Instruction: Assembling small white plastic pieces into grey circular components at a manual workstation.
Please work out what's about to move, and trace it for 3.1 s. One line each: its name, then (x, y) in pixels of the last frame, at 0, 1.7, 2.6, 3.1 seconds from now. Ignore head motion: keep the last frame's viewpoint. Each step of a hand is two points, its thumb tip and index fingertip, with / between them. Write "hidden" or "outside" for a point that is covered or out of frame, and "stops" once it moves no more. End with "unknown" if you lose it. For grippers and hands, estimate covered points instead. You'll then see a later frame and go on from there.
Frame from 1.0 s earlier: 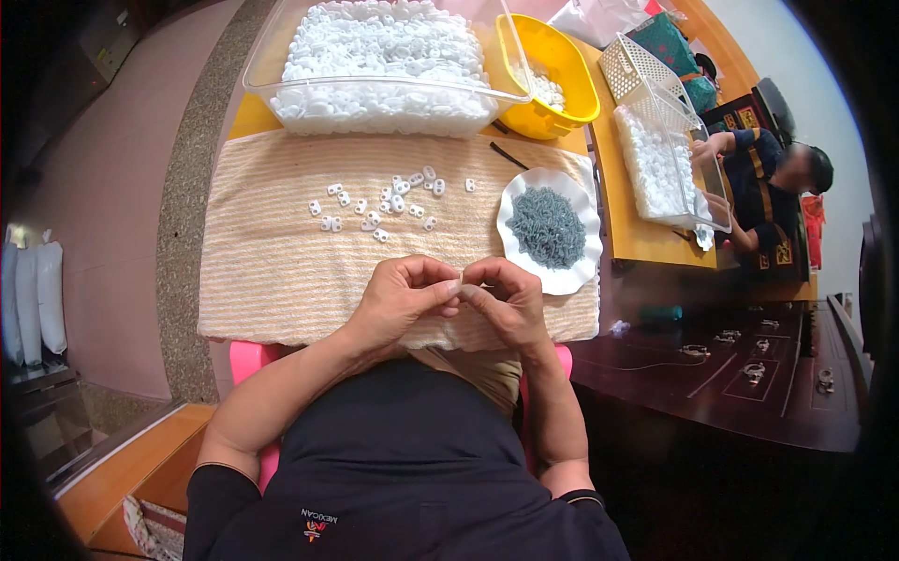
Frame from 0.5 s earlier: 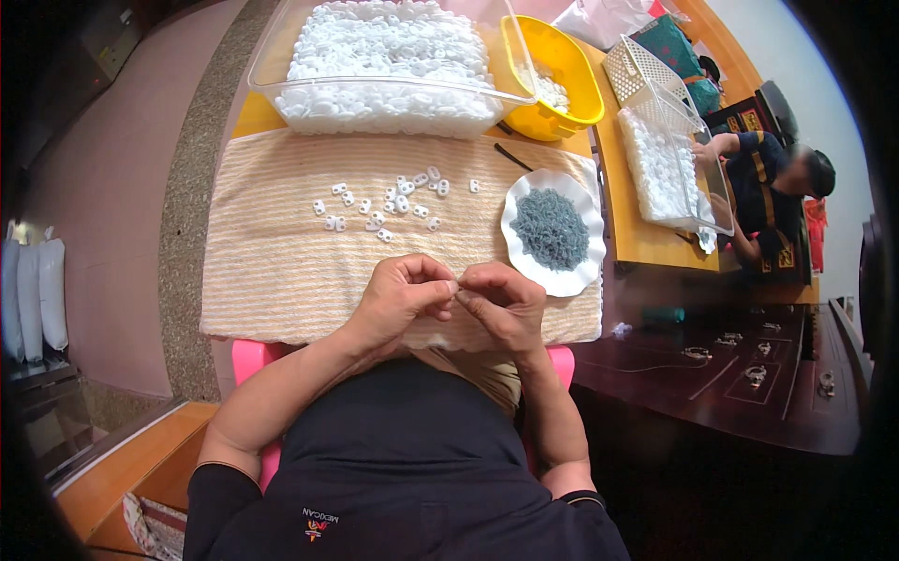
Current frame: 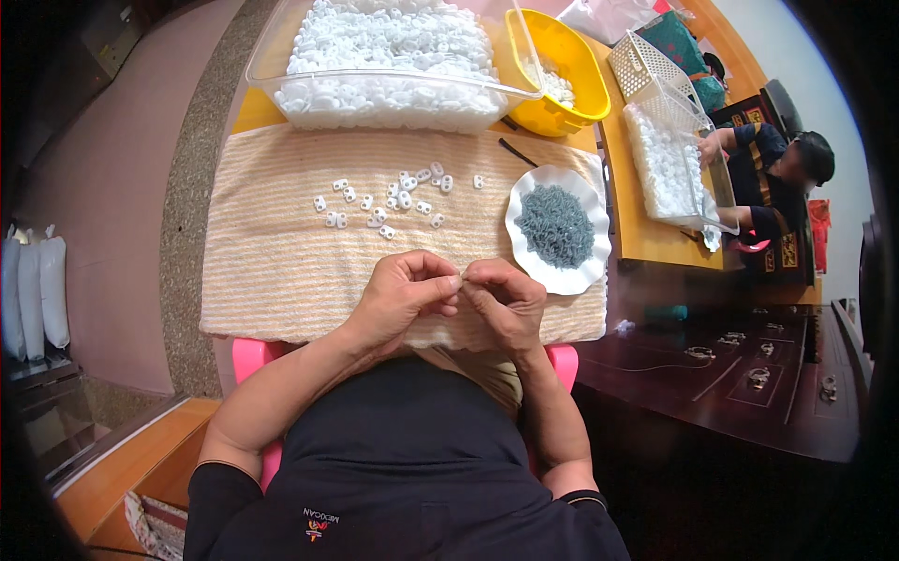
small white plastic piece: (462, 279) (460, 279) (462, 275) (442, 252)
left hand: (454, 279)/(456, 276) (452, 279)/(456, 272) (453, 276)/(459, 268) (436, 254)/(439, 246)
right hand: (470, 288)/(472, 277) (469, 282)/(469, 280) (474, 274)/(468, 271) (457, 192)/(460, 180)

